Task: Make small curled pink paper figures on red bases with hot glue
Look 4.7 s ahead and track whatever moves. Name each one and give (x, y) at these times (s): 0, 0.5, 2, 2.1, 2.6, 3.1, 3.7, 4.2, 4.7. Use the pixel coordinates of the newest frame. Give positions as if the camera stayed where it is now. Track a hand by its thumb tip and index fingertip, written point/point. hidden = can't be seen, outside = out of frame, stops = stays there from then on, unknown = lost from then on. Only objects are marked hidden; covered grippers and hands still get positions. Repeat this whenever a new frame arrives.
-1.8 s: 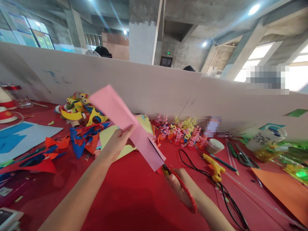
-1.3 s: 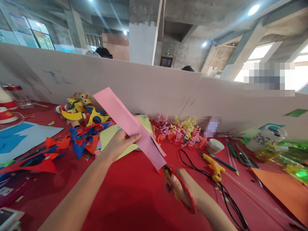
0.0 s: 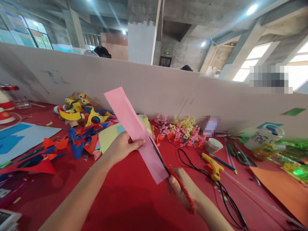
wide pink paper strip: (137, 133) (137, 133) (144, 138) (144, 138) (146, 138) (143, 137) (143, 140) (148, 144) (148, 145)
left hand: (145, 142)/(144, 138) (144, 143)/(143, 139) (146, 140)/(144, 138) (147, 141)/(145, 139) (148, 142)/(147, 141) (148, 141)/(148, 141) (143, 132)/(144, 135) (147, 139)/(146, 139) (149, 141)/(148, 140)

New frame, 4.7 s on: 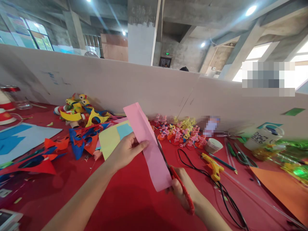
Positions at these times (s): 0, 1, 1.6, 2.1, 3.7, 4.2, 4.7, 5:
wide pink paper strip: (148, 145) (150, 151) (155, 159) (155, 160) (159, 169) (159, 167) (156, 168) (154, 173)
left hand: (149, 141)/(148, 141) (147, 138)/(146, 136) (153, 145)/(151, 142) (153, 145)/(150, 142) (156, 144)/(156, 146) (156, 144)/(155, 146) (151, 139)/(152, 136) (147, 138)/(144, 146)
right hand: (173, 180)/(168, 187) (172, 184)/(171, 189) (176, 180)/(169, 190) (175, 178)/(167, 191) (175, 179)/(165, 185) (175, 179)/(162, 184) unknown

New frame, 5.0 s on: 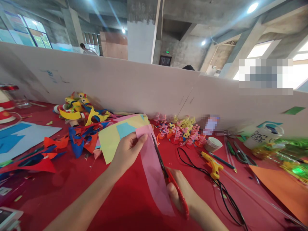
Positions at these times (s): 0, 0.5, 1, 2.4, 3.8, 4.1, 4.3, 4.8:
scissors with red and yellow handles: (167, 174) (170, 174) (169, 174) (197, 158) (182, 169) (200, 167) (208, 169) (217, 174)
wide pink paper strip: (153, 171) (158, 178) (158, 178) (111, 159) (115, 154) stops
thin pink paper strip: hidden hidden hidden (164, 157) (143, 190) (143, 191) (143, 191) (146, 196)
left hand: (146, 136)/(143, 145) (150, 140)/(145, 151) (151, 140)/(144, 151) (123, 131)/(122, 123) (146, 160)/(146, 165) stops
right hand: (169, 186)/(170, 187) (173, 181)/(166, 187) (173, 182)/(172, 188) (232, 171)/(185, 175) (180, 170)/(185, 176) (198, 173)/(202, 178) (208, 177)/(213, 184) (188, 164)/(190, 167)

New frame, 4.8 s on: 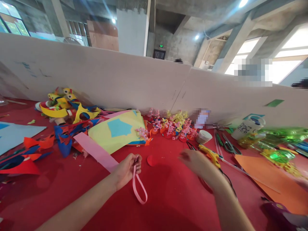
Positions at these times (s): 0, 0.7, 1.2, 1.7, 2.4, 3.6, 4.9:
thin pink paper strip: (137, 192) (162, 157) (160, 171) (178, 190) (183, 212) (149, 168) (153, 176)
left hand: (139, 158)/(138, 161) (141, 156)/(140, 154) (150, 172)/(155, 163) (149, 173)/(153, 176) (147, 168)/(150, 169) (148, 169)/(146, 167) (147, 161)/(145, 158)
right hand: (179, 158)/(180, 160) (173, 162)/(168, 160) (161, 174)/(161, 187) (152, 170)/(152, 172) (152, 167)/(150, 169) (148, 168)/(149, 171) (149, 165)/(146, 166)

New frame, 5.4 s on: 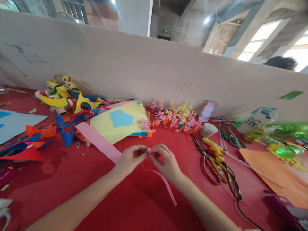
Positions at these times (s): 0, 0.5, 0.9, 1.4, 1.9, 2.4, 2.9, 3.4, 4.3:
thin pink paper strip: (154, 171) (153, 169) (152, 167) (153, 164) (153, 166) (148, 174) (147, 176) (144, 177) (144, 177)
right hand: (152, 154)/(149, 154) (151, 155)/(148, 155) (151, 156)/(146, 156) (152, 154)/(150, 154) (151, 156)/(148, 155) (150, 154)/(150, 152) (149, 156)/(150, 157) (153, 155)/(152, 155) (148, 162)/(149, 158)

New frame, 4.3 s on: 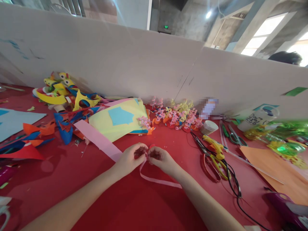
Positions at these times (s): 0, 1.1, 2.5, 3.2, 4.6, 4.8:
thin pink paper strip: (143, 175) (150, 154) (150, 162) (145, 173) (145, 152) (145, 152)
right hand: (147, 160)/(148, 156) (152, 155)/(149, 156) (148, 152)/(150, 154) (150, 152)/(151, 151) (149, 158)/(145, 157) (148, 156)/(145, 157)

